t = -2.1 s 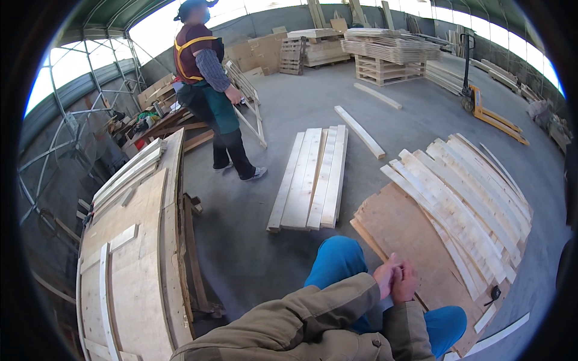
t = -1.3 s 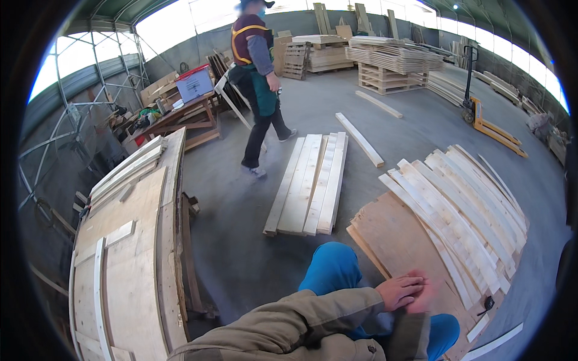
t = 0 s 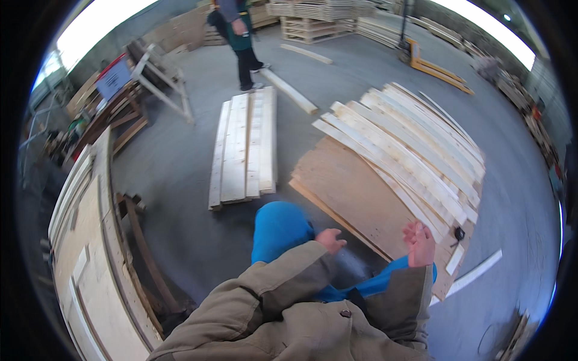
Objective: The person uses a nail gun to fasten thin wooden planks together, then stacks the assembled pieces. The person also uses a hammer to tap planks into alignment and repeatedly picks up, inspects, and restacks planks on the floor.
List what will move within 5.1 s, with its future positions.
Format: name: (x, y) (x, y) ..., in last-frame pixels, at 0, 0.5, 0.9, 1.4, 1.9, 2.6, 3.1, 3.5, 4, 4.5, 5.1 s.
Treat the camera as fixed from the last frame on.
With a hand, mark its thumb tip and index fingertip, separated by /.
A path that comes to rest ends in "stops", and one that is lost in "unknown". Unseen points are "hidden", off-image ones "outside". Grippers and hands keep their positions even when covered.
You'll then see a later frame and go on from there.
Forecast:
left hand: (345, 243)/(338, 231) (337, 260)/(337, 248) (338, 263)/(339, 251) (362, 274)/(366, 261) (380, 299)/(389, 289) (367, 285)/(372, 275) (359, 285)/(361, 277) (362, 289)/(364, 282) (361, 288)/(365, 280) stops
right hand: (420, 226)/(414, 222) (419, 259)/(425, 255) (423, 260)/(430, 257) (433, 270)/(440, 266) (443, 305)/(450, 298) (456, 253)/(462, 243) (433, 271)/(437, 265) (435, 277)/(440, 271) stops

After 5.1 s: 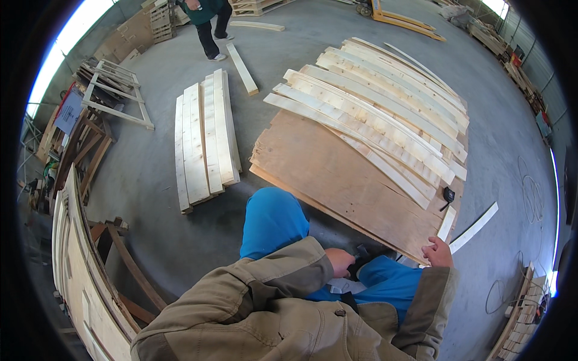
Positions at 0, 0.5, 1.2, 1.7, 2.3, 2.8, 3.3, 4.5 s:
left hand: (346, 276)/(350, 264) (345, 277)/(348, 265) (340, 274)/(344, 261) (355, 267)/(365, 250) (369, 232)/(377, 218) (375, 240)/(389, 227) (382, 224)/(388, 215) (378, 230)/(385, 222)
right hand: (424, 249)/(429, 240) (423, 249)/(428, 241) (420, 249)/(426, 240) (418, 249)/(425, 240) (421, 252)/(430, 240) (392, 168)/(400, 147) (381, 156)/(383, 139) (388, 145)/(390, 140)

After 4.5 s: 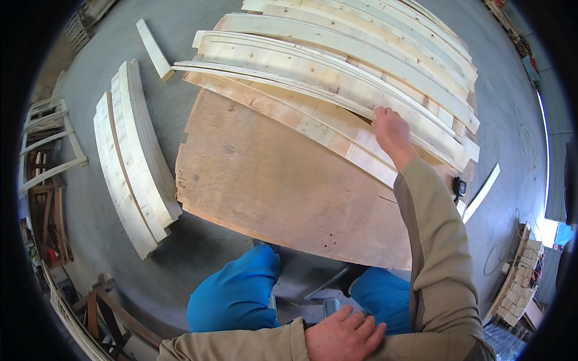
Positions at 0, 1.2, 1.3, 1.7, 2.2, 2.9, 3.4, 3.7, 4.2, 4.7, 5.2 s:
pair of thin pale wooden planks: (321, 93) (316, 184) (318, 186) (312, 187) (312, 189) (315, 194) (320, 197) (324, 200) (334, 203) (337, 197) (330, 192)
left hand: (367, 347)/(380, 328) (369, 342)/(379, 328) (370, 339)/(378, 326) (374, 337)/(382, 325) (369, 330)/(376, 317) (368, 321)/(372, 314) (363, 326)/(369, 316) (359, 329)/(369, 315) (354, 332)/(369, 313) (366, 326)/(371, 317) (372, 327)/(372, 319)
right hand: (376, 123)/(379, 114) (380, 234)/(387, 224) (377, 234)/(384, 223) (371, 232)/(377, 223) (371, 232)/(378, 226) (369, 232)/(376, 226) (369, 231)/(373, 225) (370, 232)/(370, 228) (371, 228)/(373, 224) (389, 231)/(391, 222) (392, 231)/(393, 221)

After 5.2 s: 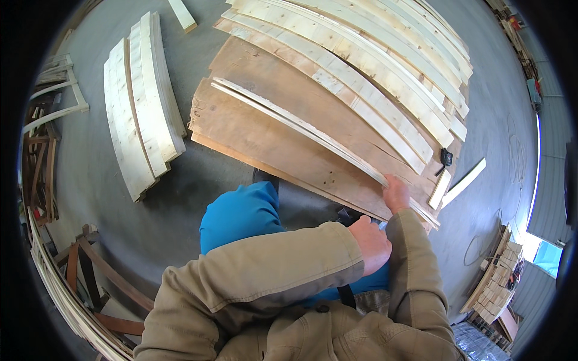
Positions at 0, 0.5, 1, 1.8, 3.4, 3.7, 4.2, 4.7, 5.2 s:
pair of thin pale wooden planks: (330, 143) (332, 140) (332, 139) (329, 136) (331, 155) (331, 153) (335, 149) (338, 156) (332, 153)
left hand: (372, 256)/(371, 249) (372, 257)/(372, 250) (374, 257)/(374, 250) (377, 259)/(375, 252) (372, 259)/(376, 248) (371, 260)/(376, 249) (370, 261)/(375, 253) (368, 265)/(380, 252) (368, 275)/(381, 258)
right hand: (383, 186)/(386, 177) (385, 185)/(388, 174) (378, 178)/(381, 165) (375, 171)/(374, 164) (360, 186)/(363, 164) (362, 184)/(365, 167) (361, 180)/(364, 166) (364, 185)/(369, 170) (371, 158)/(386, 133)

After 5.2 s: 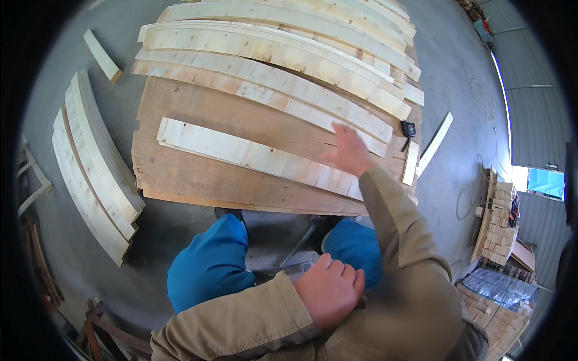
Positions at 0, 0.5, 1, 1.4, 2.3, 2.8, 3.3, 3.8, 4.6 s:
pair of thin pale wooden planks: (267, 87) (264, 83) (267, 87) (264, 81) (264, 77) (269, 82) (280, 85) (273, 83) (272, 106)
right hand: (325, 157)/(334, 126) (327, 112)/(326, 94) (324, 115)/(325, 104) (327, 116)/(326, 105) (328, 110)/(330, 104) (328, 113)/(330, 102) (325, 109)/(328, 107) (328, 111)/(329, 102) (334, 107)/(341, 82)

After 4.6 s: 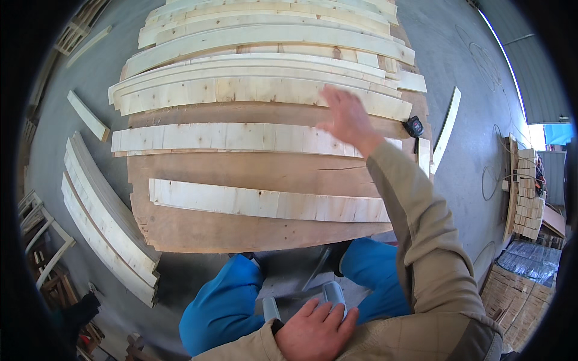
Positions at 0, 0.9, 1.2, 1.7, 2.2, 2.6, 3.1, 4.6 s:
thick bundle of thin pale planks: (260, 84) (261, 97) (263, 97) (259, 92) (250, 90) (259, 95) (264, 93) (231, 133)
pair of thin pale wooden planks: hidden (261, 112) (262, 111) (258, 104) (251, 102) (258, 106) (263, 106) (332, 261)
left hand: (345, 334)/(353, 313) (348, 327)/(357, 305) (348, 327)/(357, 305) (348, 328)/(356, 307) (349, 327)/(355, 308) (346, 330)/(355, 307) (345, 333)/(357, 310) (248, 248)/(270, 215)
right hand: (321, 124)/(322, 94) (330, 114)/(330, 99) (329, 114)/(331, 98) (329, 111)/(331, 96) (329, 113)/(332, 100) (328, 114)/(331, 105) (327, 113)/(329, 108) (405, 282)/(428, 282)

